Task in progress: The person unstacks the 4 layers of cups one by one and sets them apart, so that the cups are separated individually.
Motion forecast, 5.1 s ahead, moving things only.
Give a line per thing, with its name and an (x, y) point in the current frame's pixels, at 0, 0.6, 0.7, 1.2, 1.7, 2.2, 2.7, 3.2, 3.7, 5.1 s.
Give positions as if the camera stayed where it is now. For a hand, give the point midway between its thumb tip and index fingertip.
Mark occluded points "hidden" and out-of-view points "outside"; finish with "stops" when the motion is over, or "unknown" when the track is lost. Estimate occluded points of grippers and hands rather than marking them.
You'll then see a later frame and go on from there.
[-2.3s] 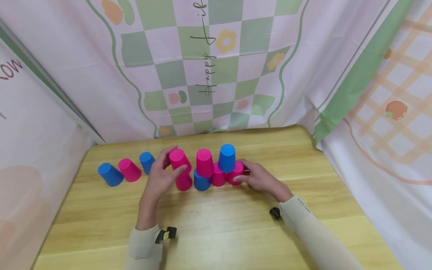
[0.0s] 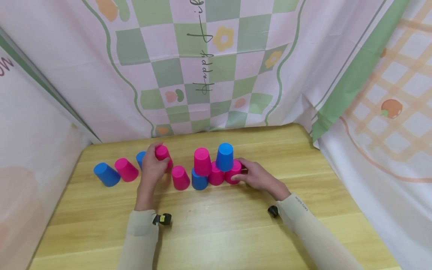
left hand: (173, 151) (173, 154) (173, 154) (174, 155) (173, 153) (171, 149) (174, 145) (203, 149) (214, 155) (211, 156)

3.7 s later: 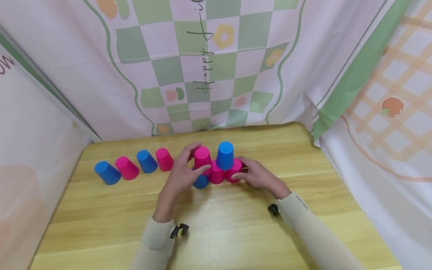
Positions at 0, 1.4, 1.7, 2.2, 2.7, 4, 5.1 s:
pink plastic cup: (203, 160) (200, 160) (198, 159) (194, 160) (185, 160) (141, 170) (113, 188)
left hand: (215, 154) (211, 154) (209, 155) (204, 154) (195, 154) (151, 163) (122, 180)

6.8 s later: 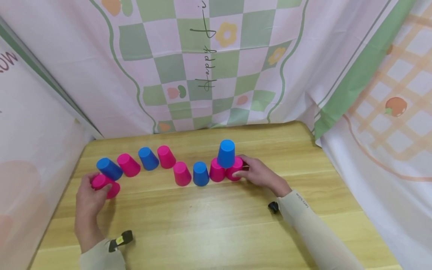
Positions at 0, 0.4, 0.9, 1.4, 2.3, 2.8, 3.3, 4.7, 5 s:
blue plastic cup: (226, 153) (226, 153) (226, 153) (226, 153) (226, 153) (226, 153) (226, 153) (213, 151) (195, 148)
left hand: (111, 181) (109, 175) (105, 165) (142, 153) (193, 151) (219, 150) (238, 147) (225, 144) (206, 142)

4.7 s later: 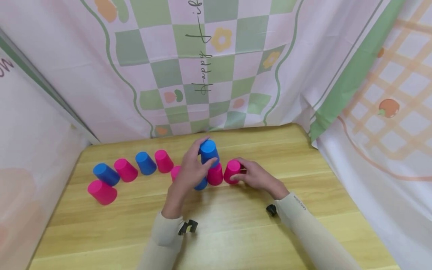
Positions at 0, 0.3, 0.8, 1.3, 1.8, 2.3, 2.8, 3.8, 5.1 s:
blue plastic cup: (210, 154) (192, 152) (160, 156) (144, 163) (135, 170) (131, 177) (125, 183) (125, 188) (122, 187)
left hand: (222, 147) (203, 145) (170, 149) (153, 156) (143, 162) (141, 170) (132, 175) (130, 178) (169, 162)

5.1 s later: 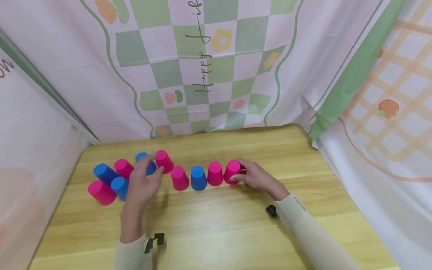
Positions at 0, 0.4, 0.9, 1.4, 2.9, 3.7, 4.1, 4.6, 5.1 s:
pink plastic cup: (180, 178) (180, 178) (181, 179) (180, 179) (150, 181) stops
left hand: (169, 162) (190, 168) (193, 173) (192, 175) (159, 176) stops

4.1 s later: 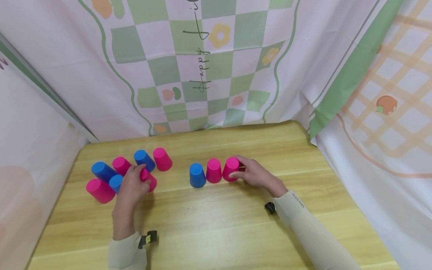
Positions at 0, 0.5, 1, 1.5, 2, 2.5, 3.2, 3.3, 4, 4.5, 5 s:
left hand: (156, 173) (155, 174) (157, 173) (159, 165) (172, 162) (192, 162) (209, 168) (210, 168) (212, 170) (210, 169) (203, 168)

